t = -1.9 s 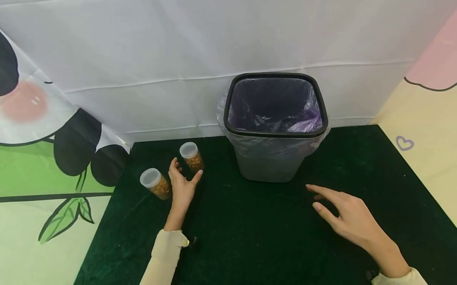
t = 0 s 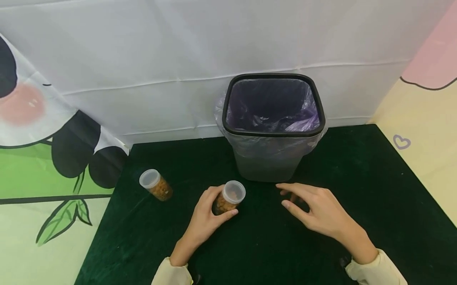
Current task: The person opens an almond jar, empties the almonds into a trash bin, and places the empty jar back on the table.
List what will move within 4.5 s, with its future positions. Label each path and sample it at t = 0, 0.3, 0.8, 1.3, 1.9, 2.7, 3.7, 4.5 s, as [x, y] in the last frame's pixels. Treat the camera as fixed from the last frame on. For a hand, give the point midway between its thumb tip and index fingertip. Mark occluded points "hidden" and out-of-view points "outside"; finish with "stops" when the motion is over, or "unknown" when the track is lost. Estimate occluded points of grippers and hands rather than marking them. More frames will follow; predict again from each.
clear plastic almond jar: [227, 201] [238, 208] [250, 211] [254, 206] [256, 208] [258, 211] [259, 215] [266, 219]
translucent round jar lid: [234, 192] [251, 202] [266, 207] [270, 202] [273, 203] [276, 206] [278, 209] [285, 214]
left hand: [227, 198] [239, 206] [250, 209] [253, 205] [255, 206] [258, 210] [260, 213] [267, 218]
right hand: [274, 195] [265, 194] [260, 198] [258, 200] [259, 202] [261, 206] [263, 208] [268, 210]

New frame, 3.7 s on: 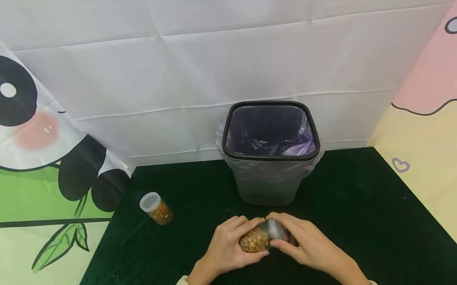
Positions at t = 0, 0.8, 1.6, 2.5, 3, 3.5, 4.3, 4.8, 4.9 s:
clear plastic almond jar: [259, 237] [266, 242] [271, 252] [266, 254] [262, 217] [267, 217] stops
translucent round jar lid: [278, 231] [284, 236] [289, 246] [286, 239] [279, 210] [284, 211] stops
left hand: [260, 236] [268, 241] [273, 252] [267, 251] [263, 217] stops
right hand: [263, 230] [268, 232] [270, 238] [266, 233] [270, 205] [273, 208] [271, 207] [272, 213] [272, 213]

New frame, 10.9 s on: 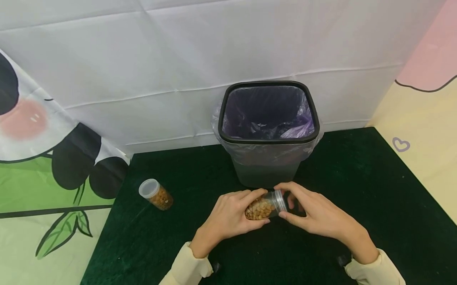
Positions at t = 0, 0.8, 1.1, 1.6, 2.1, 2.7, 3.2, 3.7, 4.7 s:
clear plastic almond jar: [264, 206] [264, 207] [263, 207] [262, 206] [261, 204] [251, 193] [248, 181] [238, 158] [242, 109]
translucent round jar lid: [281, 201] [281, 203] [281, 203] [282, 203] [288, 206] [294, 232] stops
left hand: [261, 206] [261, 208] [260, 208] [259, 207] [259, 204] [248, 193] [246, 181] [237, 160] [239, 112]
right hand: [271, 201] [270, 200] [270, 202] [271, 204] [279, 204] [286, 229] [290, 224] [312, 161] [305, 101]

